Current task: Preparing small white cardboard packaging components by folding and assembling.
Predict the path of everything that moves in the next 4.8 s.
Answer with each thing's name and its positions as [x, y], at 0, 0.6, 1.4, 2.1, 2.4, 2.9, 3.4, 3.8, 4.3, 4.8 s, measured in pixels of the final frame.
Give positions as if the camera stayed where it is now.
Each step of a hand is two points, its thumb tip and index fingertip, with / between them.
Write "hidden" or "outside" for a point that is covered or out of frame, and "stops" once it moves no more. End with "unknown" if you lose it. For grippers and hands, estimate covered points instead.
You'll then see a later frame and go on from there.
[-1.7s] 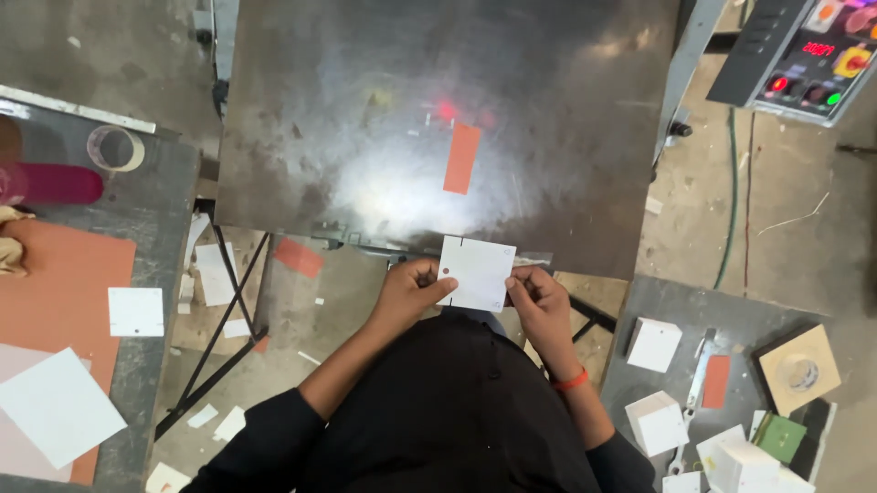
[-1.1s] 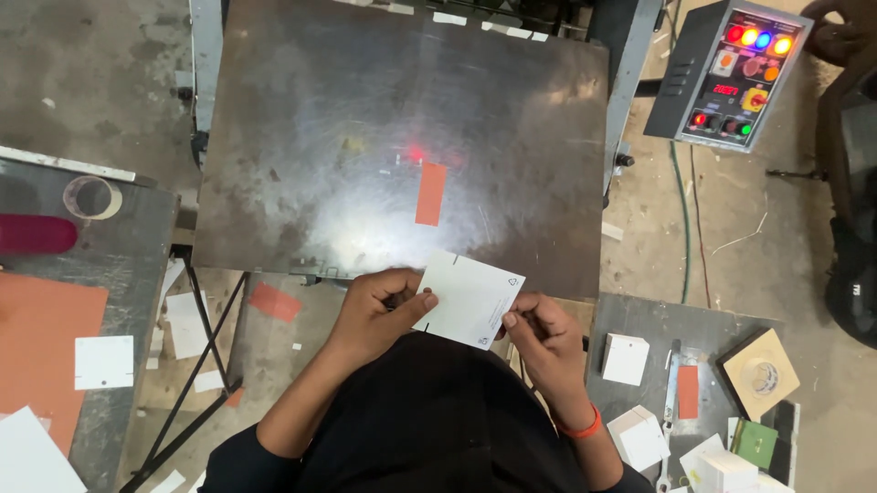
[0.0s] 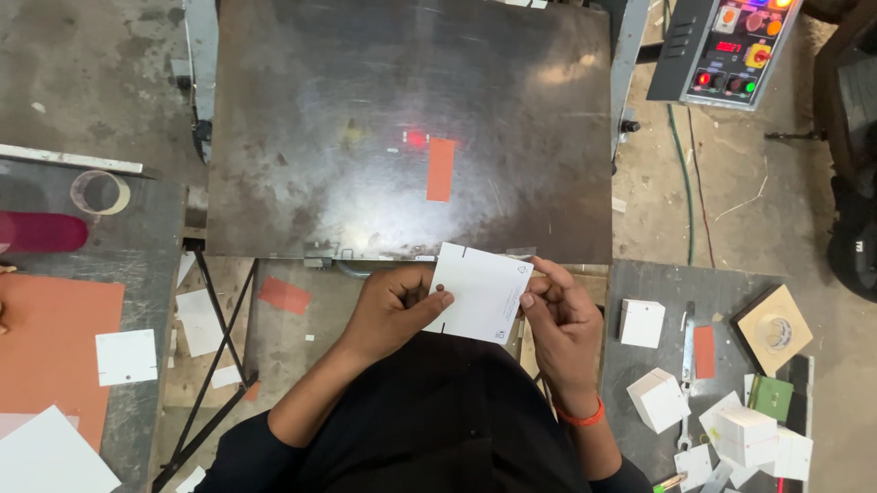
white square card with hole and slits: [478, 293] [455, 261] [471, 258] stops
left hand: [447, 297]/[444, 303] [421, 269]/[418, 282] [433, 267]/[434, 278] [434, 268]/[437, 277] stops
right hand: [526, 295]/[532, 258] [507, 314]/[530, 252] [506, 312]/[514, 274] [505, 312]/[506, 280] [508, 312]/[508, 283] [507, 311]/[509, 282] [507, 313]/[508, 284] [538, 343]/[532, 348] stops

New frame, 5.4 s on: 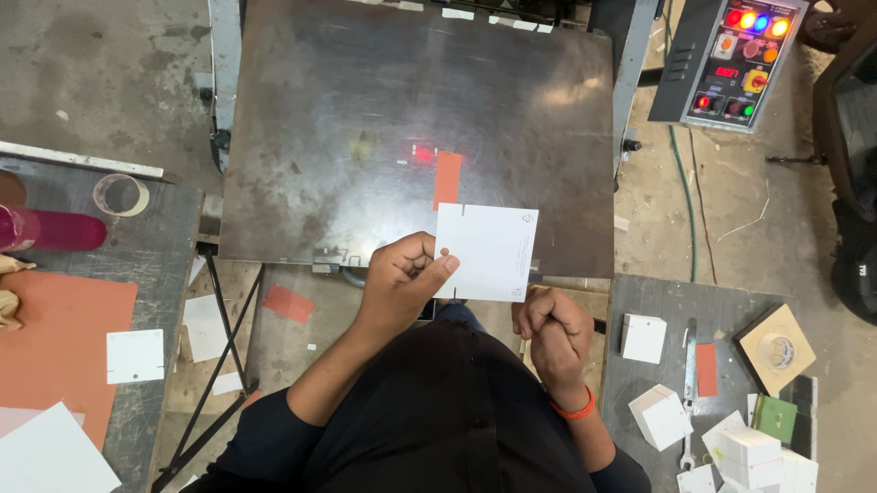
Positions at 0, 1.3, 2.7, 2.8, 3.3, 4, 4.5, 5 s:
white square card with hole and slits: [486, 253] [492, 261] [491, 264] [491, 266] [469, 272] [439, 181] [430, 160] [429, 159]
left hand: [452, 259]/[451, 269] [456, 265]/[457, 272] [456, 268]/[456, 273] [456, 270]/[456, 275] [443, 278]/[441, 285] [396, 185]/[389, 169] [409, 180]/[408, 158] [408, 183]/[409, 163]
right hand: [546, 326]/[540, 331] [538, 294]/[530, 298] [532, 295]/[523, 299] [533, 294]/[525, 296] [497, 287]/[493, 291] [460, 196]/[460, 198] [449, 175]/[450, 173] [443, 174]/[449, 157]

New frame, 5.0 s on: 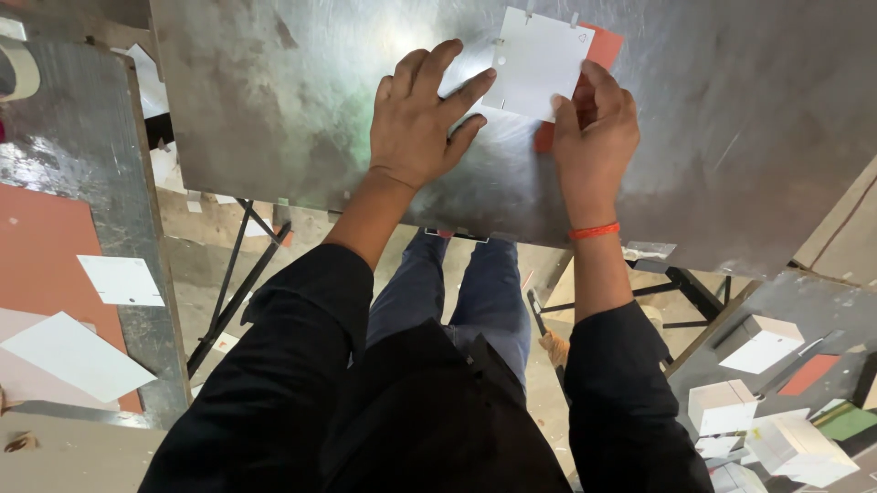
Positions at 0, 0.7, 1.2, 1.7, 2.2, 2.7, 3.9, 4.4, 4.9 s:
white square card with hole and slits: [540, 64] [538, 66] [538, 66] [530, 75] [522, 74] [524, 66] hidden hidden hidden
left hand: [480, 119]/[490, 77] [477, 121]/[487, 77] [468, 119]/[487, 79] [486, 121]/[500, 51] [488, 102]/[496, 27] [480, 134]/[516, 80] unknown
right hand: [561, 102]/[587, 64] [528, 118]/[555, 69] [508, 113]/[524, 70] [512, 120]/[524, 72] [513, 121]/[520, 72] [533, 111]/[523, 66] [644, 486]/[635, 470] [639, 488]/[636, 484] [640, 487]/[635, 480]

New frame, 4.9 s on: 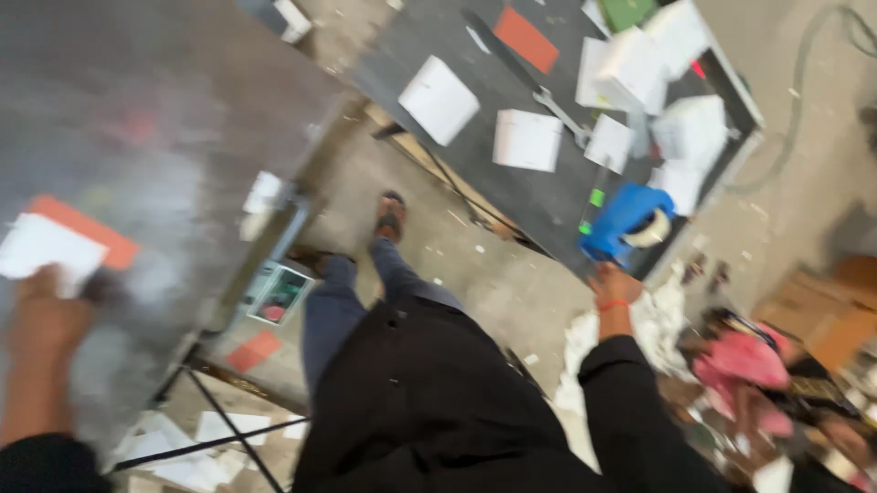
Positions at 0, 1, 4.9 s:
right hand: [619, 267]/[616, 265] [310, 294]/[309, 281] [614, 298]/[620, 299]

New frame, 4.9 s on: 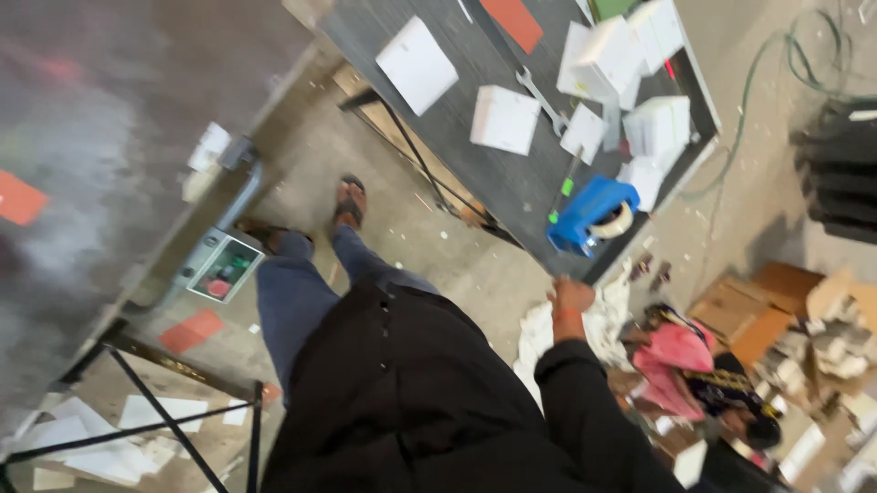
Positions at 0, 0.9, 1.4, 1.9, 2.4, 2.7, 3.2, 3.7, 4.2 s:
left hand: [59, 222]/[39, 179] outside outside outside outside outside outside outside outside
right hand: [564, 278]/[570, 278] outside outside outside outside outside outside outside outside

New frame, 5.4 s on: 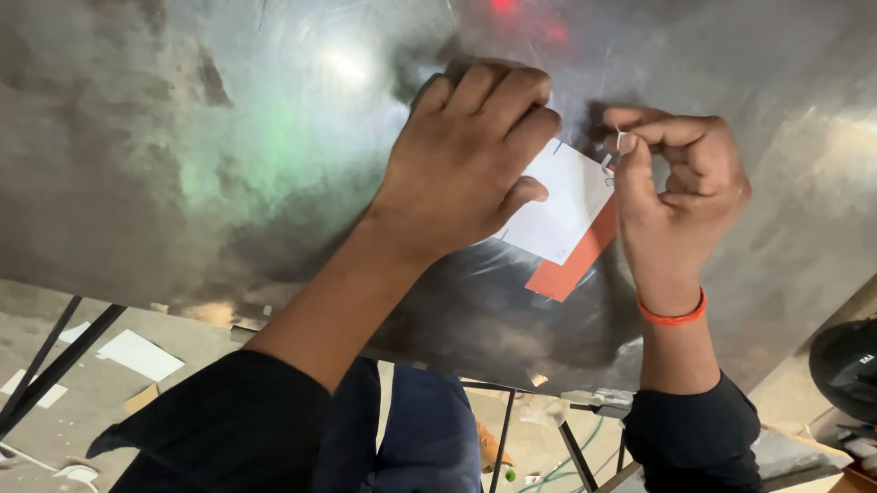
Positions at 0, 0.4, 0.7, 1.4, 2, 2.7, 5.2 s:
white square card with hole and slits: [551, 201] [556, 201] [559, 199] [558, 203] [551, 203] [539, 206] [527, 208]
tiny white paper tab: [622, 141] [593, 139] [578, 133] [584, 131] [568, 139] [553, 148] [544, 152]
left hand: [543, 199]/[549, 132] [547, 197]/[550, 131] [552, 197]/[552, 133] [549, 200]/[557, 132] [544, 202]/[552, 134] [536, 205]/[536, 140] [524, 197]/[520, 145]
right hand: [634, 129]/[646, 133] [610, 144]/[623, 125] [593, 132]/[591, 136] [607, 119]/[627, 115] [591, 132]/[604, 134] [589, 147]/[591, 140] [610, 164]/[618, 154]

